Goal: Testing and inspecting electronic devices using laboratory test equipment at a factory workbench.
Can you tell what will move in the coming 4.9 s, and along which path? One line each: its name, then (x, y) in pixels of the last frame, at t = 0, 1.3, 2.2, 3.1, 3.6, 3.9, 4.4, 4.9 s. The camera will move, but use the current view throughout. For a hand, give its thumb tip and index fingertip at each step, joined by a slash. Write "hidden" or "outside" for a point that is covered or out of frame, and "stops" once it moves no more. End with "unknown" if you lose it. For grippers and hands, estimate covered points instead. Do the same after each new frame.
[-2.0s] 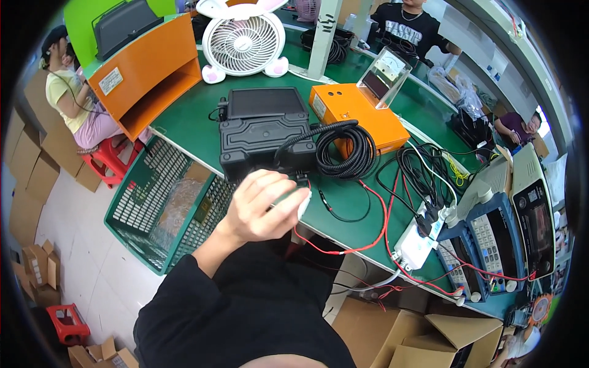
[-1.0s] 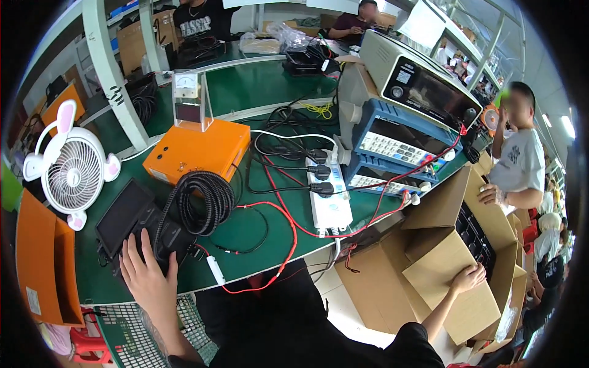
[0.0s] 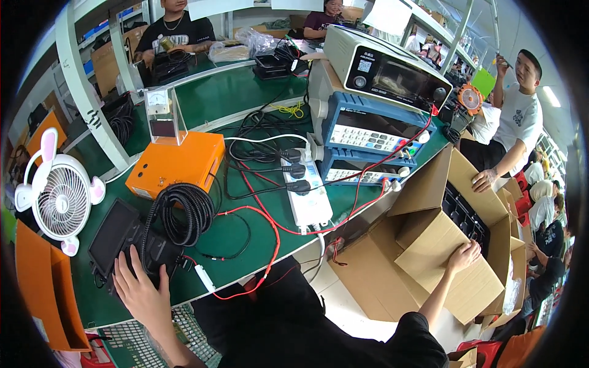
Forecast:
right hand: (470, 243)/(472, 239) (470, 243)/(471, 240) (384, 266)/(393, 254) (314, 271)/(318, 264) (322, 265)/(327, 253) (327, 264)/(327, 257) (302, 275)/(294, 277) (248, 311)/(242, 304)

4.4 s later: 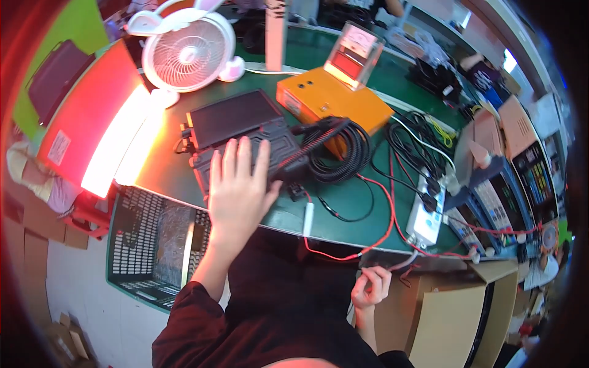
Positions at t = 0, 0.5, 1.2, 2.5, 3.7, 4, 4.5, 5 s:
left hand: (271, 183)/(263, 142) (272, 185)/(261, 145) (272, 186)/(261, 145) (257, 175)/(254, 139) (253, 170)/(247, 137) (254, 170)/(248, 137) unknown
right hand: (367, 273)/(364, 269) (288, 268)/(288, 259) (308, 265)/(311, 263) (414, 225)/(416, 218) (505, 228)/(509, 229) (501, 241)/(505, 244) (492, 226)/(506, 237) (488, 218)/(509, 233)

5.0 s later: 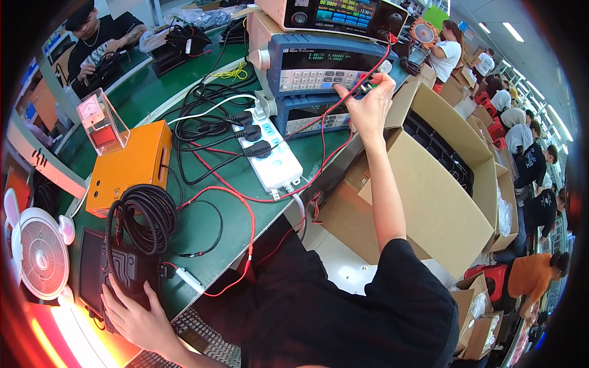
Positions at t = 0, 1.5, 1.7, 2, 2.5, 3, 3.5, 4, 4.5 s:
right hand: (338, 87)/(374, 76) (336, 128)/(352, 110) (337, 127)/(353, 110) (337, 126)/(353, 109) (346, 125)/(362, 109) (326, 78)/(334, 53) (310, 47)/(325, 18) (299, 77)/(312, 37) (228, 217)/(207, 211)

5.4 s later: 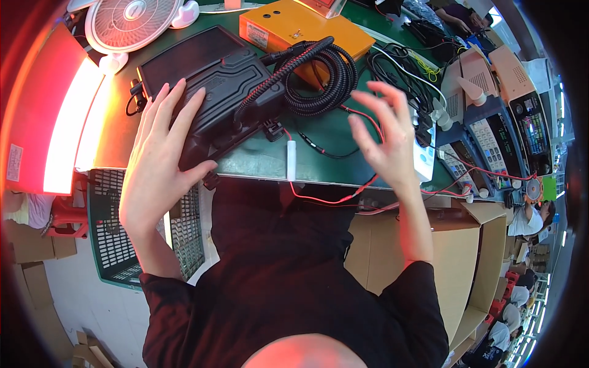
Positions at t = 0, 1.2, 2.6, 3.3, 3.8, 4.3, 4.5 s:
coiled black corrugated cable: (318, 77) outside (307, 1) (312, 3) stops
left hand: (200, 161)/(202, 90) (239, 133)/(242, 65) (242, 126)/(242, 61) (244, 138)/(233, 80) (248, 147)/(233, 87) (247, 132)/(235, 75) (240, 135)/(231, 70)
right hand: (352, 120)/(358, 97) outside outside outside outside outside outside

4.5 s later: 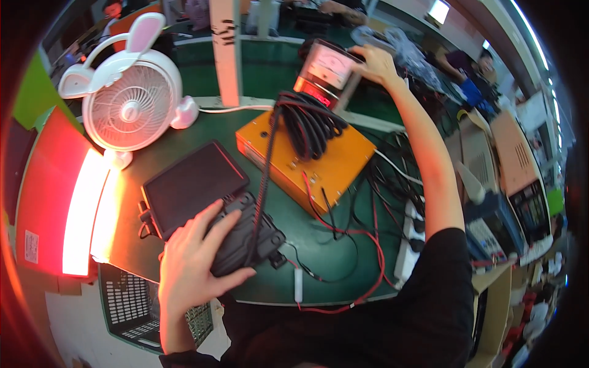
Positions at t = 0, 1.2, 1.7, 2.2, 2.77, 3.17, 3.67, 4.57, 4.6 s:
black device with bundled cable: (329, 66) (403, 125) (397, 127) (406, 123) stops
left hand: (246, 273)/(233, 215) (243, 261)/(232, 208) (242, 258)/(230, 207) (239, 258)/(229, 206) (236, 256)/(229, 207) (236, 254)/(230, 204) (238, 255)/(229, 204) (247, 258)/(230, 196) (248, 258)/(230, 196)
right hand: (346, 65)/(351, 51) (380, 79)/(378, 75) (401, 98)/(402, 83) (398, 123)/(398, 117) (363, 180)/(378, 158) (341, 283)/(334, 240) (318, 231)/(316, 216) (300, 175)/(300, 163) (292, 178)/(294, 164)

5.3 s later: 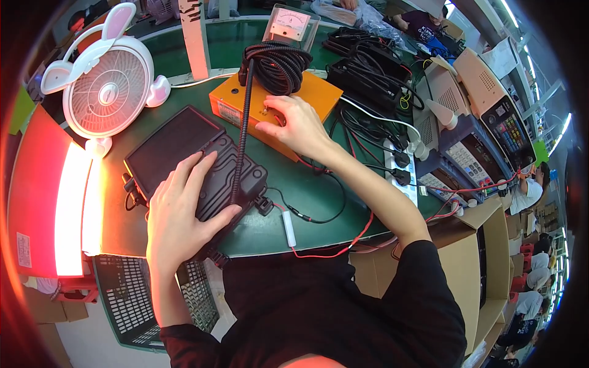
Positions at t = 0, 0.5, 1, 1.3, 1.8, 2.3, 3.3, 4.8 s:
black plastic device with hinged panel: (198, 175) (198, 175) (198, 175) (200, 182) (186, 183) (108, 229) (78, 183) (93, 179)
coiled black corrugated cable: (276, 66) (276, 66) (272, 68) (274, 65) (199, 76) (152, 126) (152, 126) (137, 184)
left hand: (233, 209)/(211, 154) (234, 208)/(212, 154) (203, 202)/(167, 169) (143, 223)/(151, 217) (138, 201)/(148, 193) (77, 264)/(83, 246) (71, 199)/(79, 187) (113, 227)/(120, 208)
right hand: (261, 126)/(269, 108) (260, 111)/(269, 104) (210, 32)/(224, 24) (239, 85)/(255, 75) (149, 60)/(158, 30) (273, 145)/(282, 106) (268, 130)/(273, 104) (115, 204)/(107, 165)

